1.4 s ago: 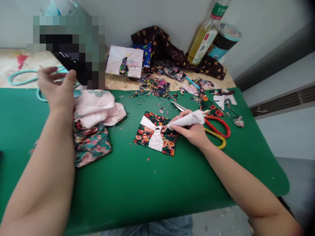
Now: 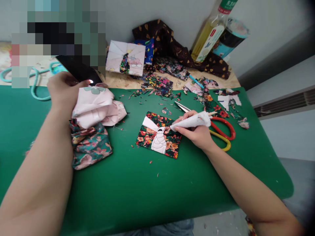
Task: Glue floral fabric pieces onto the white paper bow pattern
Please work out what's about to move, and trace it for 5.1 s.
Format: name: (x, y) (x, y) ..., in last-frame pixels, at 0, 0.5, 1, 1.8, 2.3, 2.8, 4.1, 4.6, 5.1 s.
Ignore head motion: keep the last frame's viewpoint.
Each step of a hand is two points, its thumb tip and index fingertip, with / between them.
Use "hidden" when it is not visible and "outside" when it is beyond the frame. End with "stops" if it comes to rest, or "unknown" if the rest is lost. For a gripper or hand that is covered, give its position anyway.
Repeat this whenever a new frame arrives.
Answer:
left hand: (91, 84)/(80, 84) (92, 84)/(80, 83) (91, 85)/(82, 83) (84, 78)/(78, 81) (50, 53)/(12, 20) (53, 41)/(32, 20) (62, 48)/(33, 20) (69, 59)/(37, 18) (61, 54)/(39, 20)

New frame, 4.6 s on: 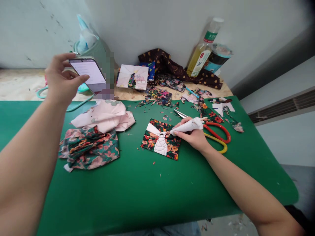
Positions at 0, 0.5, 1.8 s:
left hand: (91, 80)/(74, 56) (85, 77)/(74, 56) (92, 73)/(75, 57)

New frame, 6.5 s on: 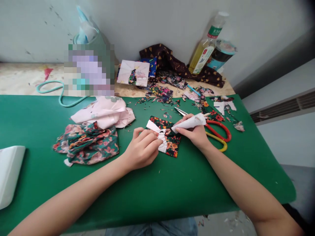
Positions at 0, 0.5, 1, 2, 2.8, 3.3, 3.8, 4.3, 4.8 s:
white cone-shaped glue applicator: (190, 122) (191, 121) (190, 122) (186, 126) stops
left hand: (156, 145)/(162, 144) (164, 157)/(170, 144) (164, 156)/(167, 143) stops
right hand: (175, 129)/(183, 122) (176, 128)/(183, 122) (175, 129)/(183, 123) (171, 133)/(178, 126) stops

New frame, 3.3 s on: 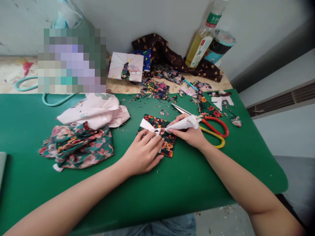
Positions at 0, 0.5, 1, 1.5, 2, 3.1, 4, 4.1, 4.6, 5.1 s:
white cone-shaped glue applicator: (184, 123) (183, 124) (183, 124) (184, 123) (187, 121) (186, 123) (186, 122) (187, 121) (190, 117) (188, 118)
left hand: (162, 155)/(164, 142) (162, 155)/(164, 141) (162, 155)/(164, 142) (162, 155)/(164, 142) (162, 155)/(164, 142) (162, 154)/(164, 141) (162, 154)/(165, 142) (162, 154)/(165, 142) (161, 160)/(167, 142) (154, 159)/(169, 140)
right hand: (169, 131)/(176, 124) (167, 132)/(174, 126) (167, 132)/(174, 125) (168, 131)/(176, 124) (171, 129)/(178, 121) (170, 130)/(176, 123) (171, 130)/(177, 123) (171, 129)/(178, 122) (175, 124)/(182, 115) (171, 128)/(178, 119)

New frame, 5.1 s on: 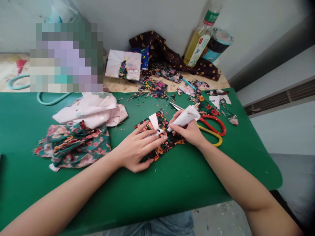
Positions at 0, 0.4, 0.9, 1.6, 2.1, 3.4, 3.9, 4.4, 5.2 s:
left hand: (152, 158)/(166, 139) (152, 158)/(166, 139) (153, 159)/(164, 143) (154, 161)/(164, 142) (156, 167)/(167, 144) (156, 166)/(166, 143) (156, 166)/(166, 143) (156, 166)/(166, 143) (159, 170)/(166, 144)
right hand: (169, 127)/(175, 118) (170, 123)/(175, 118) (167, 126)/(170, 123) (166, 127)/(168, 124) (167, 125)/(169, 124) (166, 127)/(167, 125) (166, 127)/(168, 124) (168, 125)/(171, 126) (167, 126)/(168, 125)

